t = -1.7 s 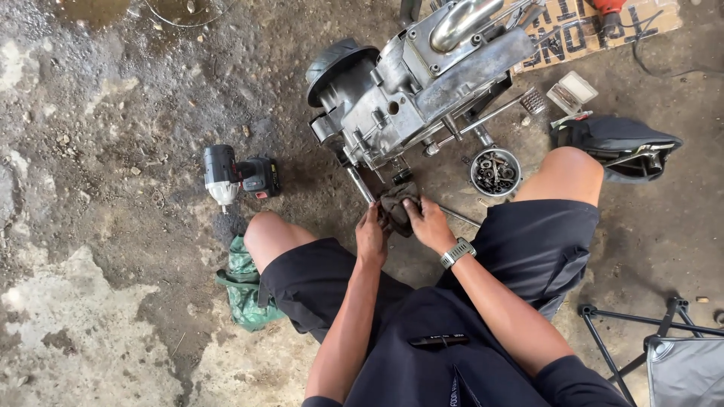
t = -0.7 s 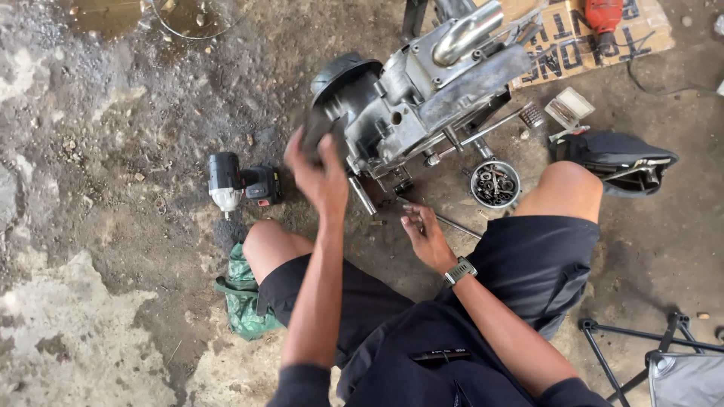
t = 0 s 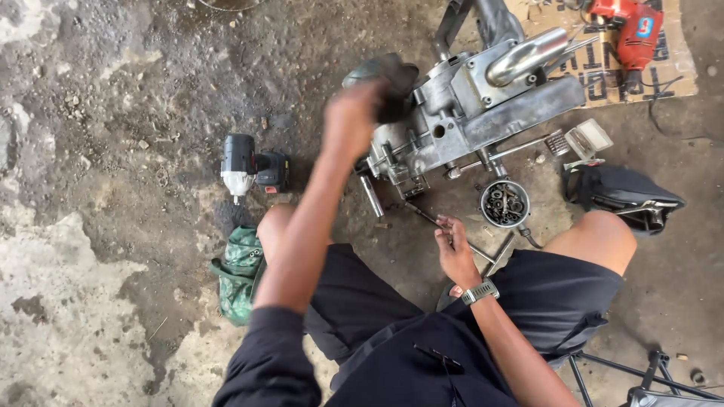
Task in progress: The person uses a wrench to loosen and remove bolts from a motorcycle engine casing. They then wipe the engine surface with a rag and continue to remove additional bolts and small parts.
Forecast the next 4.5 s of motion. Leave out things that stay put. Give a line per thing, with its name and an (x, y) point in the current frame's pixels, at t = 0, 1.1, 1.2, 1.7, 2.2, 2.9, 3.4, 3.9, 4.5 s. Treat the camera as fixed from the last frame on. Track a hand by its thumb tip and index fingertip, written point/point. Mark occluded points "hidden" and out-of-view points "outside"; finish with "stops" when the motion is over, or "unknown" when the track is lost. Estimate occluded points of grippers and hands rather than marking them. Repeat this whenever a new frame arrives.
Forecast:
dark brown rag: (391, 88) (356, 174) (396, 211) (442, 183) (437, 180) (436, 178) (425, 180) stops
left hand: (352, 102)/(372, 78) (347, 185)/(347, 178) (378, 210)/(375, 208) (397, 177)/(395, 167) (425, 167)/(416, 142) (426, 172)/(420, 145) (429, 172)/(423, 144) (429, 169)/(424, 142) (427, 168)/(421, 137)
right hand: (437, 231)/(439, 218) (434, 223)/(429, 214) (418, 227)/(417, 213) (437, 188)/(449, 169) (434, 195)/(444, 191) (431, 188)/(436, 166) stops

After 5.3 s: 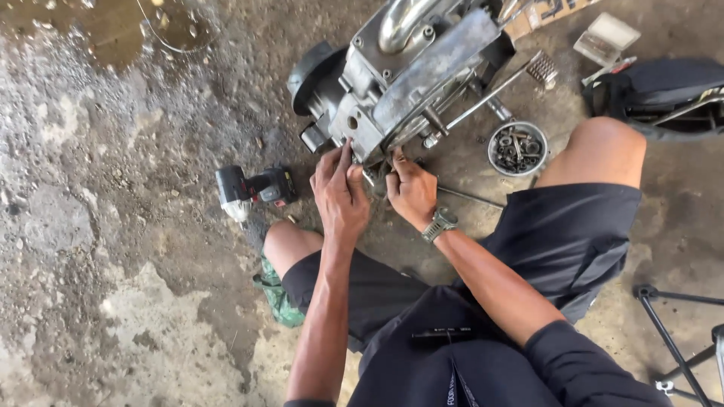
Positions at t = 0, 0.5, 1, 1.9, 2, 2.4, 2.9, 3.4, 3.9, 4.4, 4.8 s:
dark brown rag: (386, 167) (372, 176) (385, 162) (374, 171) (372, 170) (383, 178) (397, 188) (381, 163) (381, 169) (389, 154) (379, 187)
left hand: (354, 166)/(348, 136) (357, 162)/(352, 137) (356, 160)/(348, 135) (345, 157)/(346, 141) (344, 159)/(346, 143) (344, 156)/(344, 140) (321, 185)/(327, 169) (339, 172)/(344, 148) (353, 167)/(350, 148) (354, 167)/(351, 153) (358, 171)/(349, 156)
right hand: (389, 171)/(385, 146) (382, 178)/(376, 159) (388, 172)/(388, 153) (376, 181)/(383, 150) (371, 186)/(370, 158) (370, 186)/(366, 161) (405, 182)/(407, 156) (376, 175)/(387, 146) (367, 168)/(371, 175) (379, 175)/(393, 181) (378, 181)/(388, 181)

